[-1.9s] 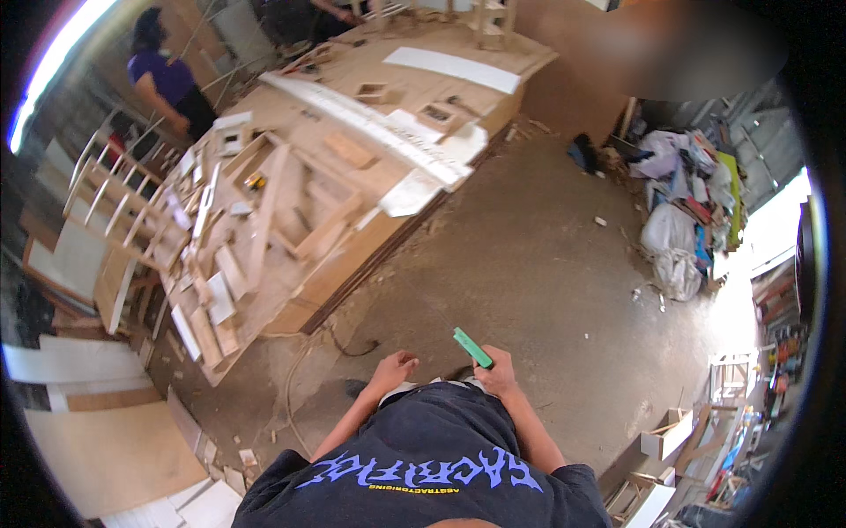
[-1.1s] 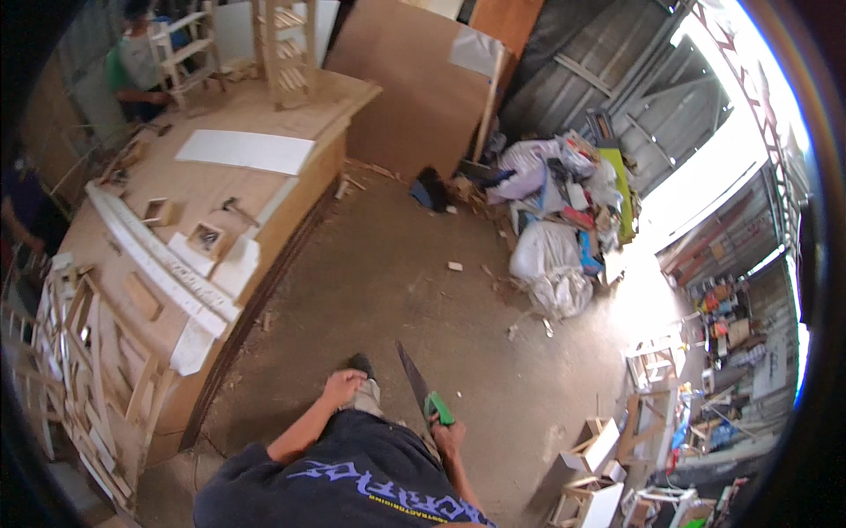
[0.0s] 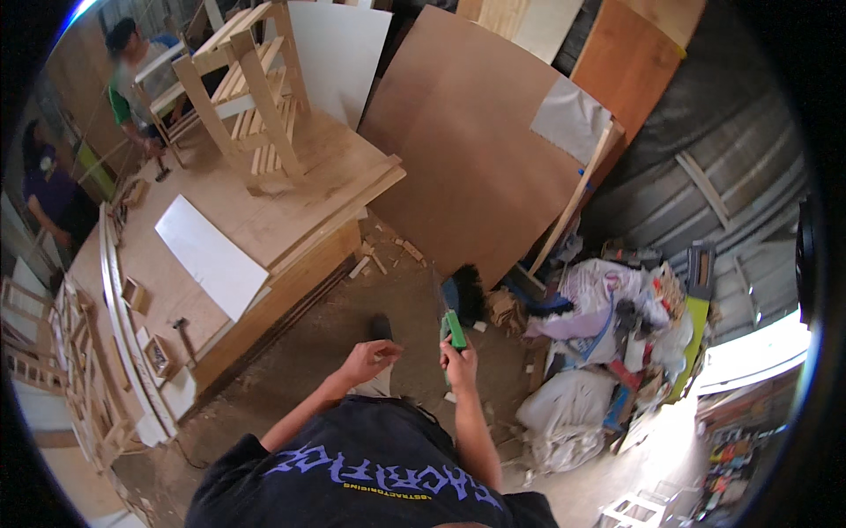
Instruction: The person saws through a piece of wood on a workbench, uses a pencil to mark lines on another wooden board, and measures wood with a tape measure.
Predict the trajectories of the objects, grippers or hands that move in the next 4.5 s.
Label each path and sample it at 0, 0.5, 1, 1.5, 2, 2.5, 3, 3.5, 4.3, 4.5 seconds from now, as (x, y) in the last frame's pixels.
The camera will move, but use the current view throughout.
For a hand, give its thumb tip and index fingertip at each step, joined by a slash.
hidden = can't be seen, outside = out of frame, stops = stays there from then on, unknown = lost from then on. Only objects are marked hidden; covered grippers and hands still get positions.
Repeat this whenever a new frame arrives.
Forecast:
hand saw with green handle: (447, 314) (458, 231) (445, 175) (437, 154) (417, 148) (408, 150) (409, 153) (408, 141) stops
long thin plywood strip: (337, 207) (340, 237) (335, 250) (334, 255) (331, 255) (339, 263) (343, 264) stops
left hand: (391, 357)/(396, 345) (380, 206)/(374, 193) (379, 194)/(372, 181) (378, 193)/(370, 182) (360, 174)/(347, 167) (365, 169)/(347, 164) (367, 172)/(348, 167) (384, 181)/(366, 171) (391, 185)/(380, 177) (392, 183)/(381, 175)
right hand: (445, 342)/(446, 344) (475, 255)/(476, 256) (465, 191)/(465, 196) (457, 169)/(460, 172) (432, 156)/(433, 166) (425, 157)/(431, 164) (428, 156)/(433, 163) (426, 145)/(431, 152) stops

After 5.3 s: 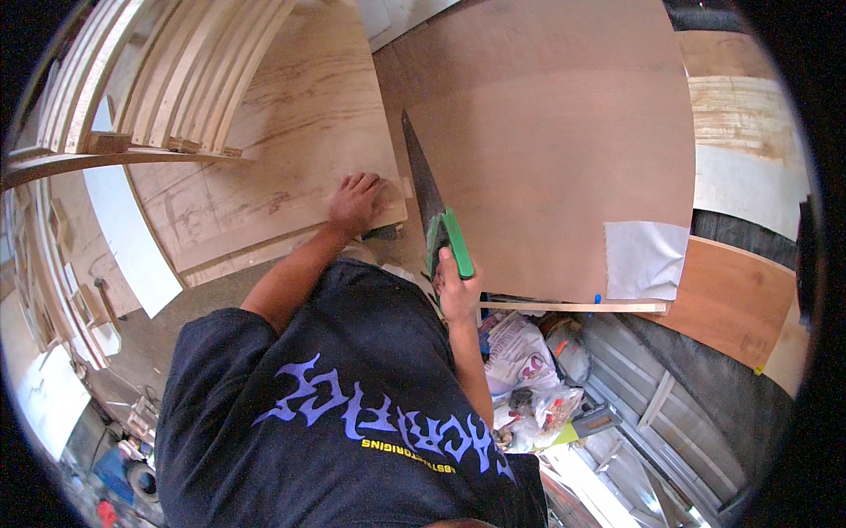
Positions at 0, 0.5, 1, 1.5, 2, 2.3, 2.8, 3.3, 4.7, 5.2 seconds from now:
hand saw with green handle: (432, 209) (425, 207) (425, 204) (421, 203) (426, 208) (423, 205) (423, 210) (423, 208) (409, 172) (409, 171)
left hand: (386, 206)/(383, 182) (387, 202)/(384, 179) (388, 161)/(373, 136) (382, 171)/(373, 142) (383, 169)/(374, 140) (385, 166)/(375, 138) (384, 167)/(374, 138) (385, 170)/(375, 139) (380, 167)/(374, 140) (386, 212)/(388, 185)
right hand: (443, 250)/(441, 260) (436, 245)/(435, 263) (434, 243)/(433, 254) (432, 242)/(436, 255) (443, 251)/(444, 260) (441, 247)/(440, 255) (437, 252)/(438, 263) (440, 251)/(440, 265) (413, 200)/(418, 217) (411, 195)/(416, 213)

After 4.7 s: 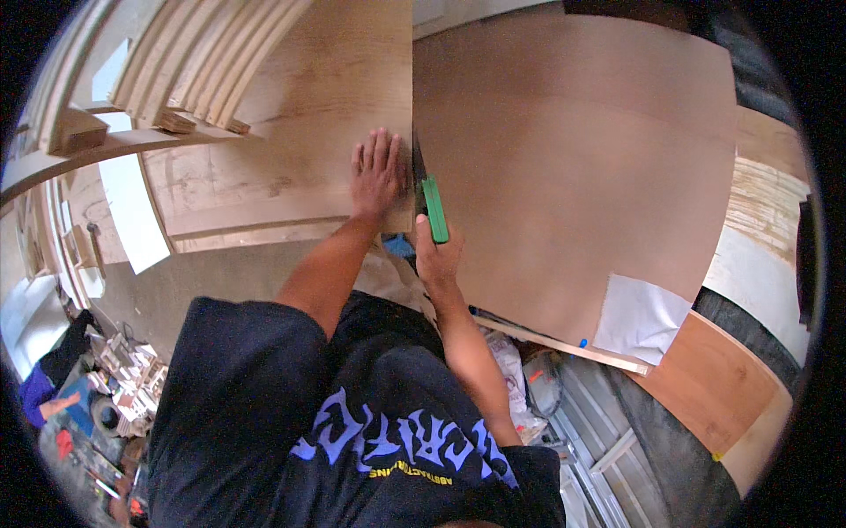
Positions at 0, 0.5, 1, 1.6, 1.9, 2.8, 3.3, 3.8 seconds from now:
hand saw with green handle: (424, 187) (425, 185) (423, 182) (431, 208) (422, 183) (421, 169) (436, 239) (426, 186)
left hand: (397, 169)/(396, 139) (392, 218)/(400, 190) (400, 183)/(397, 151) (389, 176)/(394, 142) stops
right hand: (421, 219)/(422, 236) (421, 211)/(422, 230) (419, 211)/(420, 228) (437, 239)/(433, 256) (418, 210)/(419, 228) (414, 190)/(420, 207) (441, 273)/(441, 289) (421, 211)/(423, 229)

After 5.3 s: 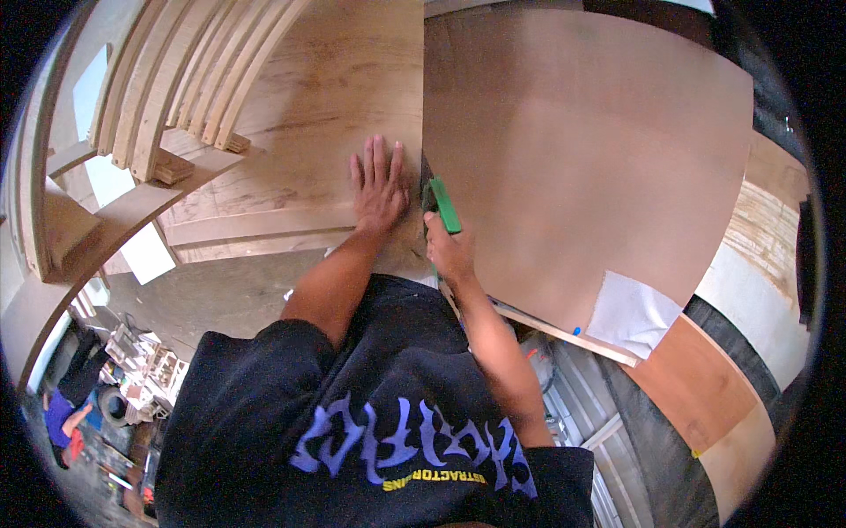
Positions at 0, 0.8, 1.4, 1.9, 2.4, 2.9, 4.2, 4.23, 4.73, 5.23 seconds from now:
hand saw with green handle: (434, 191) (436, 182) (437, 188) (437, 189) (432, 195) (436, 192) (438, 200) (436, 203) (435, 193) (443, 217)
left hand: (403, 176)/(398, 143) (407, 181)/(402, 152) (403, 223)/(412, 199) (399, 220)/(413, 195) (398, 218)/(411, 198) (398, 214)/(410, 194) (392, 175)/(395, 140) (390, 175)/(394, 141) (411, 171)/(401, 139) (408, 175)/(402, 143)
right hand: (427, 215)/(432, 232) (431, 203)/(436, 221) (434, 209)/(439, 225) (432, 213)/(436, 232) (432, 217)/(434, 235) (428, 209)/(432, 227) (434, 223)/(439, 242) (434, 226)/(440, 245) (428, 211)/(439, 232) (446, 242)/(451, 257)

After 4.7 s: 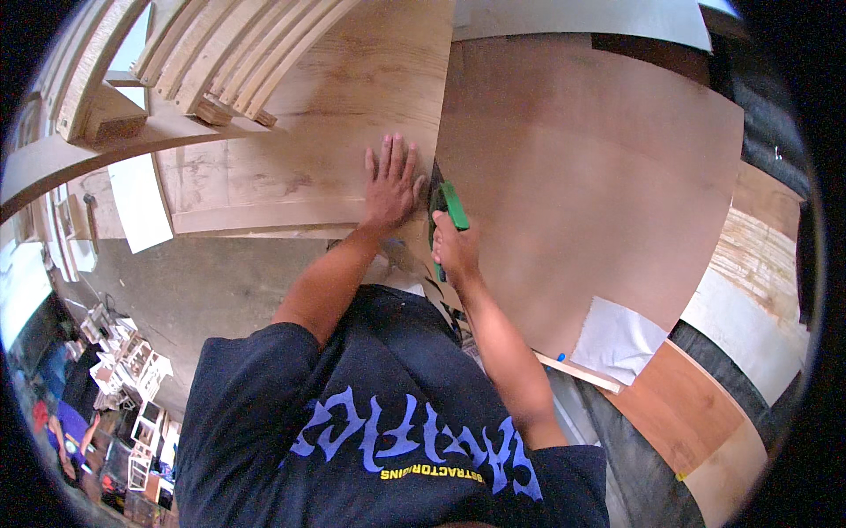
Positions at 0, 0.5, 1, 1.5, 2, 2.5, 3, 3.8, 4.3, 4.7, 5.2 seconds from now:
hand saw with green handle: (443, 195) (446, 221) (444, 201) (440, 206) (440, 213) (440, 212) (517, 225) (436, 242) (435, 238) (439, 227) (438, 230)
left hand: (419, 176)/(415, 144) (416, 181)/(414, 149) (416, 190)/(418, 164) (411, 200)/(418, 169) (408, 204)/(418, 172) (407, 205)/(418, 173) (416, 200)/(417, 171) (407, 227)/(409, 203) stops
right hand: (435, 212)/(443, 232) (447, 245)/(451, 261) (443, 207)/(450, 226) (431, 216)/(438, 234) (433, 225)/(441, 245) (433, 224)/(437, 242) (513, 281)/(507, 283) (428, 287)/(424, 294) (422, 288)/(420, 290) (429, 271)/(424, 280) (427, 279)/(424, 282)

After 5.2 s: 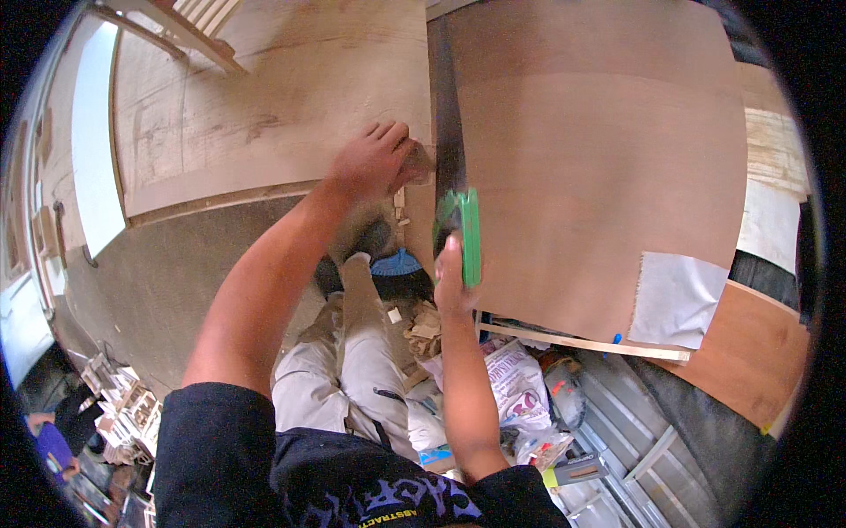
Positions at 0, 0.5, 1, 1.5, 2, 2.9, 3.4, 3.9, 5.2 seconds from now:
hand saw with green handle: (452, 172) (448, 193) (446, 199) (448, 216) (446, 206) (444, 224) (447, 223) (435, 212) (456, 268)
left hand: (412, 174)/(409, 144) (414, 176)/(408, 144) (413, 176)/(408, 146) (412, 173)/(408, 144) (411, 173)/(410, 145) (412, 168)/(408, 140) (407, 167)/(408, 139) (407, 175)/(409, 148) (407, 154)/(407, 125)
right hand: (450, 242)/(446, 249) (443, 256)/(441, 262) (440, 259)/(437, 266) (442, 274)/(443, 276) (437, 265)/(438, 270) (437, 283)/(433, 292) (441, 283)/(442, 299) (418, 285)/(423, 300) (452, 335)/(455, 341)

